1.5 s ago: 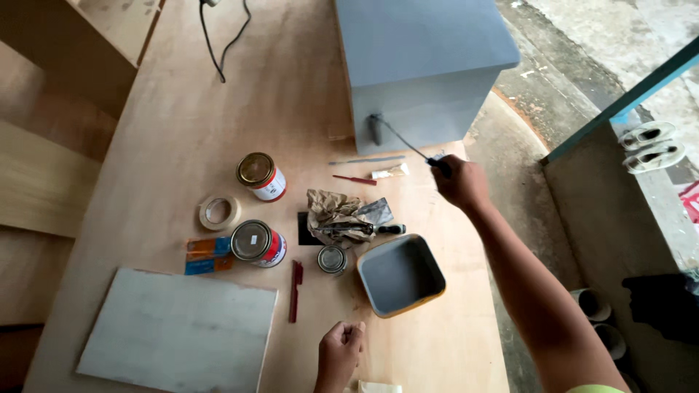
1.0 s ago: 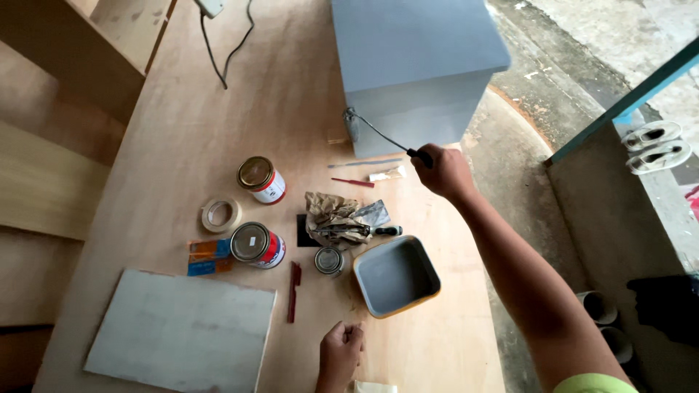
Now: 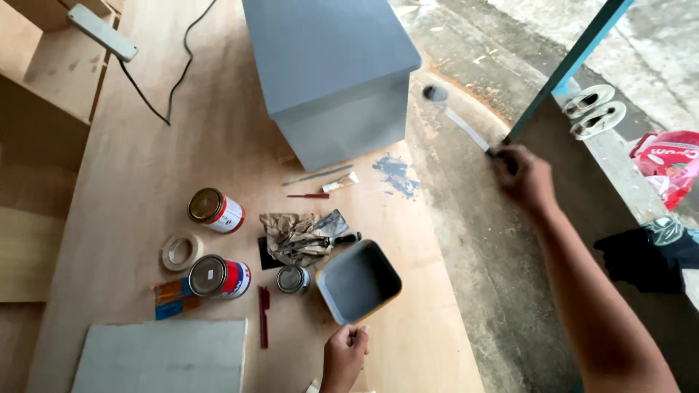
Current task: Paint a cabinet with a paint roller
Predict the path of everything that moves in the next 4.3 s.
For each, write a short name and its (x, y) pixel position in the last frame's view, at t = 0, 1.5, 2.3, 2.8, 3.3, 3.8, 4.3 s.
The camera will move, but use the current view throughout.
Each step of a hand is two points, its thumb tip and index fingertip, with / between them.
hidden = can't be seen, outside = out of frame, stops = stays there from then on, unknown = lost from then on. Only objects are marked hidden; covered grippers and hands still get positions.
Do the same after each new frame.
small paint roller with black handle: (464, 127) (393, 131) (317, 157) (297, 164) (311, 159) (338, 141) (407, 121)
left hand: (365, 327)/(365, 340) (331, 344)/(327, 361) (270, 365)/(268, 380) (266, 368)/(264, 384) (289, 361)/(287, 375) (319, 352)/(317, 368) (348, 343)/(348, 354)
right hand: (497, 162)/(493, 155) (421, 164)/(421, 159) (347, 189)/(348, 183) (327, 192)/(327, 188) (350, 188)/(350, 181) (379, 165)/(377, 159) (448, 143)/(443, 132)

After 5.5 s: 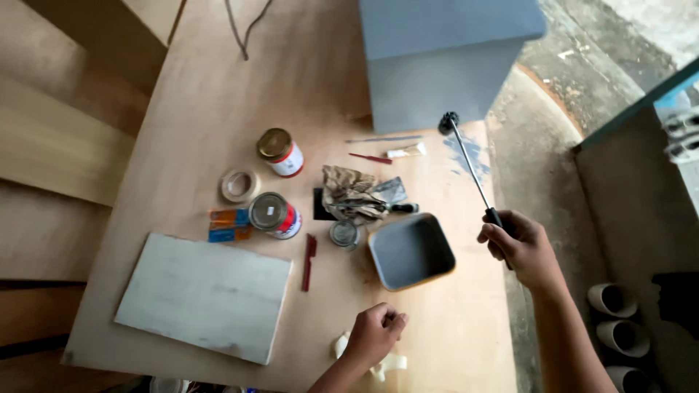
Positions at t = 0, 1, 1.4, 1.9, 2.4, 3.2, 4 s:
small paint roller with black handle: (472, 171) (348, 91) (344, 25) outside outside (349, 62) outside
left hand: (404, 316)/(397, 326) (283, 203)/(294, 200) (256, 167)/(264, 164) (261, 114)/(270, 109) (286, 102)/(294, 99) (297, 116)/(299, 113) (258, 97)/(275, 95)
right hand: (486, 223)/(483, 222) (339, 147)/(355, 126) (346, 69)/(353, 58) outside outside (342, 109)/(352, 98) outside

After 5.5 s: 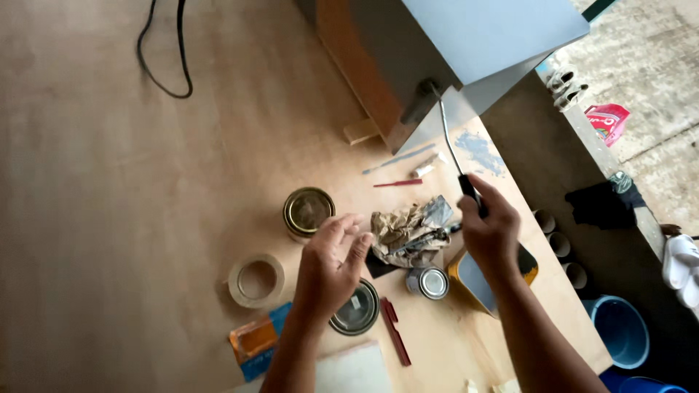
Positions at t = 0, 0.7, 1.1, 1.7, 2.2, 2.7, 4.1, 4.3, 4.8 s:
small paint roller with black handle: (446, 133) (476, 118) (481, 174) (445, 152) (465, 157) (430, 149) (380, 75) (414, 134) (435, 171)
left hand: (371, 236)/(364, 220) (420, 271)/(410, 253) (427, 281)/(417, 264) (402, 278)/(395, 262) (390, 287)/(381, 272) (385, 260)/(378, 247) (320, 259)/(316, 236) (351, 282)/(347, 260) (409, 281)/(401, 259)
right hand: (465, 199)/(468, 174) (505, 186)/(509, 160) (510, 247)/(515, 219) (467, 194)/(465, 173) (489, 216)/(490, 194) (438, 202)/(443, 188) (388, 130)/(393, 110) (424, 190)/(430, 169) (440, 227)/(447, 207)

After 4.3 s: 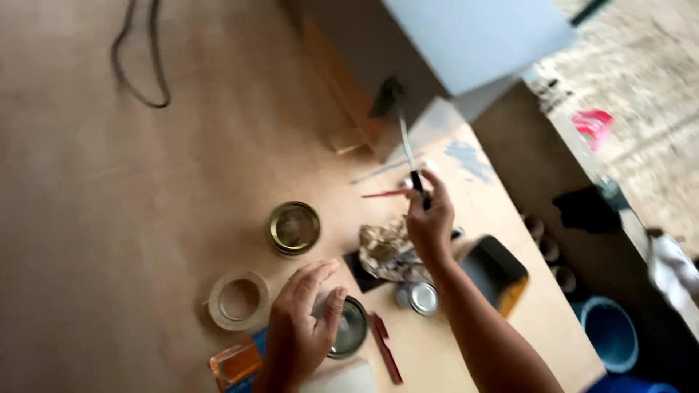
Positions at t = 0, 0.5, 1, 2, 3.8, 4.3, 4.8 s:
small paint roller with black handle: (404, 135) (426, 172) (346, 59) (359, 90) (315, 44) (313, 39) (373, 133)
left hand: (342, 288)/(337, 266) (401, 286)/(393, 264) (366, 238)/(360, 221) (327, 293)/(319, 268) (363, 187)/(355, 169) (342, 218)/(332, 202) (403, 281)/(391, 251)
right hand: (415, 192)/(421, 171) (431, 230)/(439, 209) (354, 109)/(357, 91) (372, 140)/(371, 122) (321, 87)/(326, 75) (323, 82)/(329, 67) (382, 175)/(381, 161)

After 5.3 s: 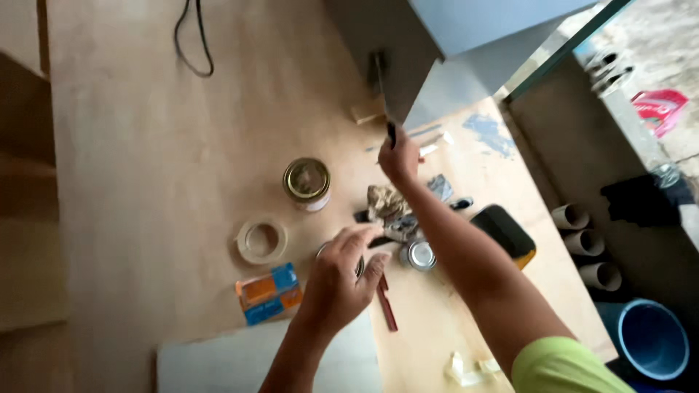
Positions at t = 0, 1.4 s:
small paint roller with black handle: (383, 96) (394, 127)
left hand: (385, 254)/(381, 229) (384, 276)/(379, 253)
right hand: (392, 137)/(391, 124) (403, 170)/(403, 158)

